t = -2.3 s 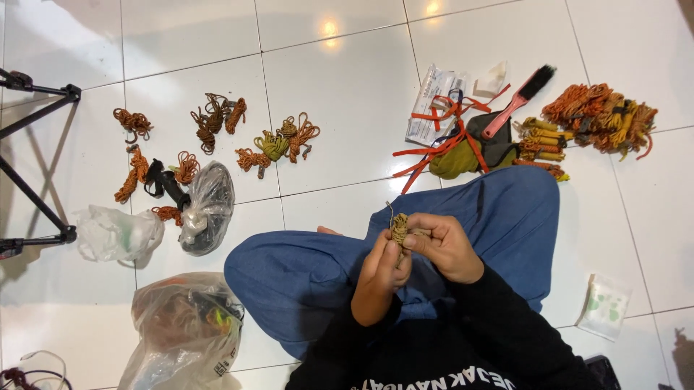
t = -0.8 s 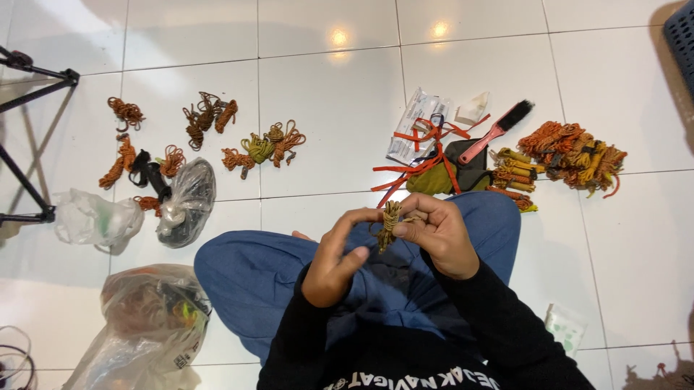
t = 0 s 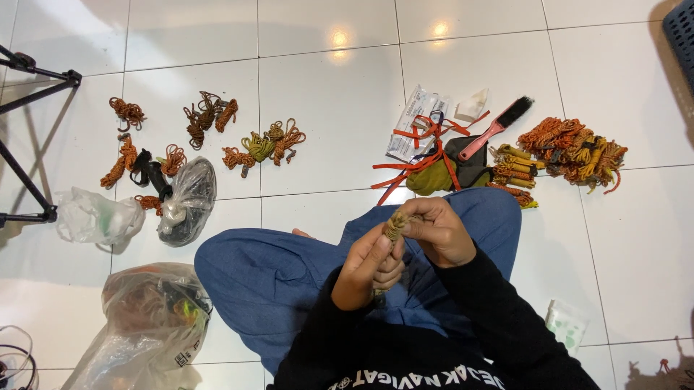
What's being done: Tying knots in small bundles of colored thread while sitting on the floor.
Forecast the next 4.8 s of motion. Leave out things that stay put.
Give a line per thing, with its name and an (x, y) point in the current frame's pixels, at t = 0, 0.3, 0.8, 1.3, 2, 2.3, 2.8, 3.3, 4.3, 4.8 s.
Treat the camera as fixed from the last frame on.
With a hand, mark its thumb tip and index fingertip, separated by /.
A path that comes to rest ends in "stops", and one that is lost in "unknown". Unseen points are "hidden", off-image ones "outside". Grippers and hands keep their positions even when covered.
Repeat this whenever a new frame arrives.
tan cord bundle: (393, 232) (404, 241) (402, 234) (385, 228) (384, 232) (386, 231) (403, 225) (398, 214) (402, 231) (396, 228)
left hand: (384, 234)/(397, 255) (391, 243)/(399, 267) (394, 237)/(412, 261) (372, 225)/(388, 250) (372, 221)/(382, 252) (373, 223)/(384, 252) (411, 252)/(424, 264) (397, 224)/(415, 237) (394, 222)/(410, 244) (387, 221)/(388, 249)
right hand: (394, 227)/(394, 226) (403, 226)/(399, 228) (398, 221)/(394, 224) (396, 216)/(385, 229) (392, 230)/(396, 235) (393, 223)/(387, 227) (401, 220)/(413, 228) (395, 216)/(414, 220) (394, 227)/(414, 224) (396, 227)/(406, 228)

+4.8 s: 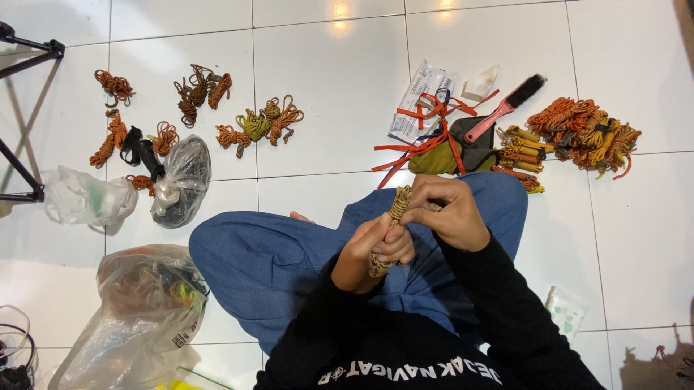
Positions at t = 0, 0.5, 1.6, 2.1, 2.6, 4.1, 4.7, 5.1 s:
tan cord bundle: (395, 218) (398, 216) (388, 218) (386, 227) (395, 243) (399, 243) (385, 239) (385, 235)
left hand: (386, 210)/(387, 239) (386, 210)/(377, 240) (401, 234)/(392, 195) (393, 228)/(387, 204) (394, 236)/(395, 216) (393, 226)/(397, 200) (393, 223)/(387, 208) (390, 215)/(388, 215)
right hand: (396, 217)/(406, 218) (401, 216)/(417, 220) (393, 233)/(396, 223) (393, 234)/(397, 238) (392, 235)/(399, 241) (399, 240)/(407, 240) (387, 236)/(388, 239) (390, 225)/(388, 242)

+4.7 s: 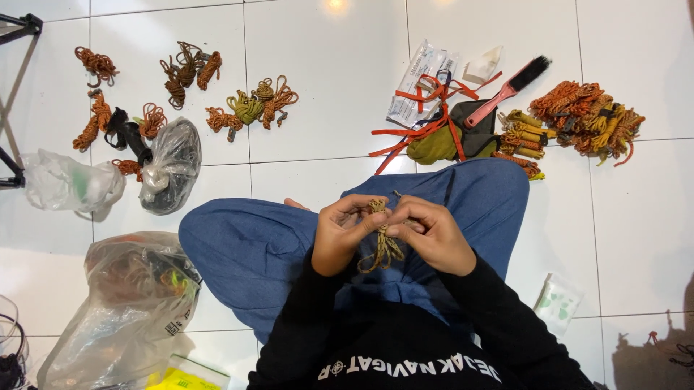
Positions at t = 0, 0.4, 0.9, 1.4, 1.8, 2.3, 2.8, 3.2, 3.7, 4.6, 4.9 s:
tan cord bundle: (383, 232) (383, 228) (387, 231) (383, 228) (385, 232) (386, 234) (386, 239) (386, 235) (381, 224) (371, 222) (405, 248)
left hand: (391, 216)/(385, 200) (388, 208)/(386, 207) (384, 206)/(392, 196) (391, 219)/(382, 203) (385, 213)/(386, 203) (390, 216)/(383, 197) (377, 214)/(384, 201) (374, 216)/(368, 182) (383, 226)/(379, 189) (379, 226)/(372, 202) (384, 264)/(385, 249)
right hand: (385, 229)/(386, 232) (388, 218)/(385, 235) (391, 219)/(386, 234) (379, 227)/(394, 240) (385, 220)/(382, 234) (385, 227)/(394, 233) (395, 227)/(383, 240) (396, 223)/(383, 233) (388, 211)/(378, 234) (376, 219)/(370, 232) (385, 254)/(391, 256)

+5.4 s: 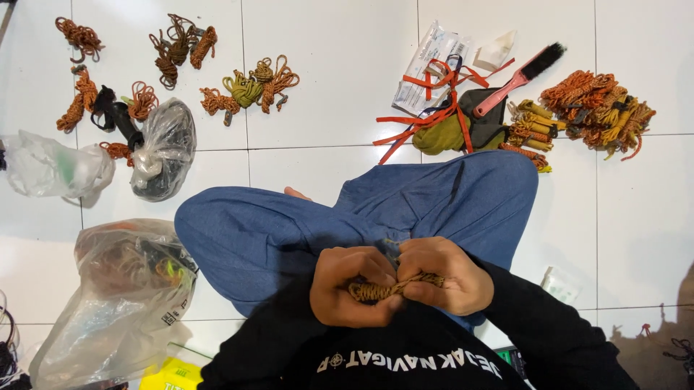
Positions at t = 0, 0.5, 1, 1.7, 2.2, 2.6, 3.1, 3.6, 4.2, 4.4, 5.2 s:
tan cord bundle: (390, 289) (392, 248) (383, 222) (375, 175) (382, 169) (379, 176) (379, 181) (380, 174) stops
left hand: (401, 307)/(381, 289) (399, 257)/(401, 242) (390, 230)/(378, 205) (378, 176)/(351, 147) (383, 180)/(388, 175) (380, 188)/(379, 197) (376, 181)/(384, 196) (372, 179)/(382, 194) (370, 173)/(383, 193) (374, 176)/(382, 186) (377, 182)/(382, 189)
right hand: (405, 295)/(411, 292) (409, 240)/(413, 242) (393, 222)/(393, 220) (381, 178)/(377, 172) (382, 172)/(390, 171) (379, 186)/(382, 185) (385, 182)/(376, 180) (378, 180)/(375, 174) (375, 179)/(370, 172) (373, 179)/(372, 175) (376, 180)/(382, 177)

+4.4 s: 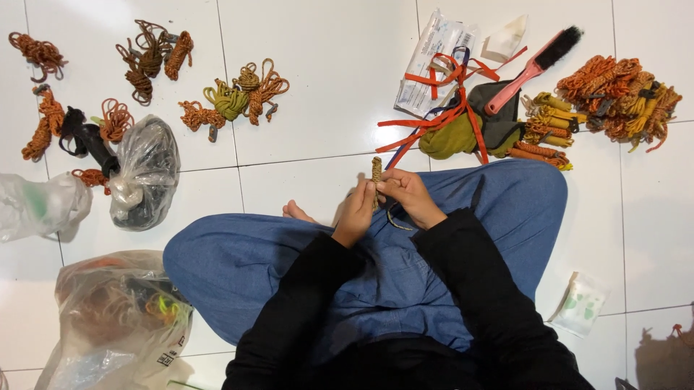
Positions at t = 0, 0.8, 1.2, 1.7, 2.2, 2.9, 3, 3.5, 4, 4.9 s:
left hand: (371, 180)/(379, 189) (375, 188)/(380, 193) (368, 183)/(382, 193) (382, 181)/(383, 178) (372, 182)/(383, 201) (381, 187)/(376, 186) (378, 186)/(376, 186) (373, 182)/(377, 191) (368, 181)/(369, 206) (376, 190)/(382, 202)

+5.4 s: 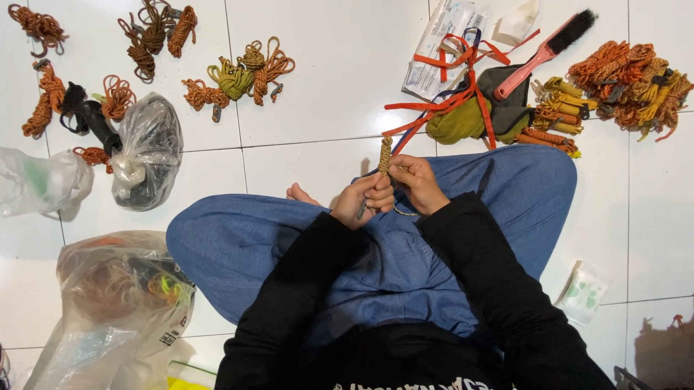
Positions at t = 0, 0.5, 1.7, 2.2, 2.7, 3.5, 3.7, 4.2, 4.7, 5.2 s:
tan cord bundle: (384, 161) (386, 165) (386, 155) (382, 161) (394, 150) (392, 150) (387, 139) (378, 154) (382, 152) (382, 150)
left hand: (378, 169)/(377, 185) (381, 163)/(393, 181) (378, 165)/(388, 175) (374, 161)/(386, 180) (375, 174)/(382, 156) (383, 170)/(382, 150) (381, 156)/(378, 150) (374, 159)/(369, 160) (374, 157)/(376, 160) (374, 155)/(381, 172)
right hand: (385, 164)/(381, 163) (389, 162)/(386, 163) (384, 162)/(379, 158) (382, 159)/(377, 157) (384, 156)/(392, 154) (379, 159)/(392, 159) (378, 150)/(391, 152) (374, 155)/(368, 149) (380, 157)/(380, 154) (378, 160)/(382, 156)

